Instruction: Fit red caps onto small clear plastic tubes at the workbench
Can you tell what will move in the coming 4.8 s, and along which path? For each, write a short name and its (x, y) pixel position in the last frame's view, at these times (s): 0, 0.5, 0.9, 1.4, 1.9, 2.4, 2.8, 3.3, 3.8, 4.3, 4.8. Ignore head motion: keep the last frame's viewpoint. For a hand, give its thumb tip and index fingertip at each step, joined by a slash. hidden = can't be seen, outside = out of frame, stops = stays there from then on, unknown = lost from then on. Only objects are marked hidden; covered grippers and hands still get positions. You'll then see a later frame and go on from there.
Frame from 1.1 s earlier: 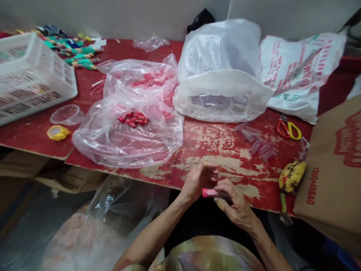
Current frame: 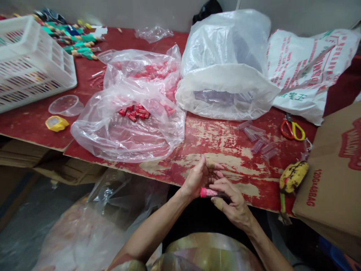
clear tube with red cap: (211, 193) (212, 200) (211, 197) (211, 192) (220, 184) (222, 187) (223, 189) (213, 202) (210, 204) (208, 215) (217, 180)
left hand: (204, 154)/(222, 169) (208, 158)/(224, 176) (205, 156)/(219, 172) (200, 156)/(217, 167) (206, 170)/(215, 174) (215, 183)/(216, 176) (214, 182)/(214, 169) (213, 162)/(228, 175) (210, 165)/(225, 179) (211, 171)/(226, 196) (192, 160)/(208, 168)
right hand: (213, 198)/(210, 189) (214, 205)/(207, 197) (211, 201)/(207, 192) (213, 199)/(211, 189) (225, 190)/(223, 184) (221, 191)/(218, 180) (221, 194)/(220, 185) (216, 206)/(213, 206) (211, 205)/(207, 204) (217, 211)/(206, 209) (218, 185)/(218, 176)

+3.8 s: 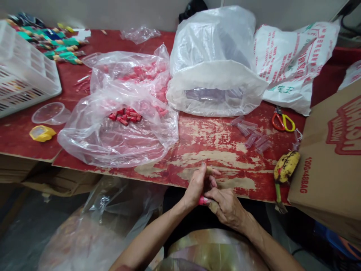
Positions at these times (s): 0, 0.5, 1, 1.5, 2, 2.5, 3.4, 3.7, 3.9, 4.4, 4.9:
clear tube with red cap: (206, 201) (205, 213) (212, 177) (216, 178) (209, 193) (202, 199) (196, 195) (200, 187) (203, 189) (205, 201) (209, 190)
left hand: (204, 163)/(220, 175) (206, 169)/(222, 192) (186, 159)/(203, 166) (210, 181)/(210, 170) (200, 158)/(211, 163) (196, 160)/(206, 168) (190, 157)/(202, 167) (183, 158)/(197, 165) (188, 156)/(202, 165) unknown
right hand: (208, 202)/(205, 202) (214, 208)/(203, 207) (214, 181)/(212, 173) (217, 184)/(214, 174) (211, 198)/(207, 192) (206, 203)/(199, 195) (200, 201)/(194, 194) (206, 191)/(200, 185) (209, 193)/(204, 187) (202, 208)/(201, 201) (212, 195)/(206, 189)

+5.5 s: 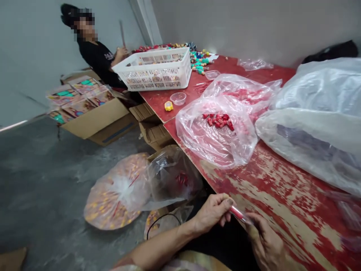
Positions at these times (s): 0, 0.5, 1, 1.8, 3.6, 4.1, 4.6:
clear tube with red cap: (240, 215) (214, 190) (236, 218) hidden hidden hidden hidden
red cap: hidden hidden hidden hidden hidden (212, 118) (232, 161)
left hand: (233, 198)/(236, 206) (210, 197)/(206, 188) (233, 221)/(234, 208) (246, 204)/(244, 206) (207, 117)/(208, 116) (216, 118)/(213, 123) (234, 162)/(227, 154)
right hand: (249, 224)/(246, 215) (248, 226)/(243, 215) (244, 227)/(237, 214) outside unknown

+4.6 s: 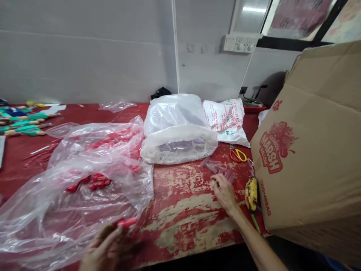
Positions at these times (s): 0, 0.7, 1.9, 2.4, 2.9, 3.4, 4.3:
red cap: (127, 222) (175, 222) (193, 227) (192, 227) (190, 227) (189, 228) (187, 228)
small clear plastic tube: hidden (203, 173) (206, 224) (204, 224) (203, 224) (202, 225) (200, 225)
left hand: (124, 225)/(120, 220) (171, 226)/(169, 220) (189, 232)/(187, 224) (187, 232)/(187, 227) (186, 232)/(186, 225) (184, 231)/(183, 224) (182, 231)/(181, 226)
right hand: (214, 181)/(210, 180) (200, 176)/(199, 172) (201, 232)/(199, 223) (200, 229)/(198, 227) (200, 232)/(198, 226) (202, 226)/(203, 236) (200, 225)/(201, 230)

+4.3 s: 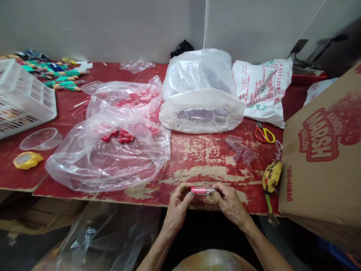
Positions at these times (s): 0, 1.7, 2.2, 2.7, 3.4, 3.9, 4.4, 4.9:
right hand: (211, 192)/(211, 195) (210, 191)/(211, 187) unknown

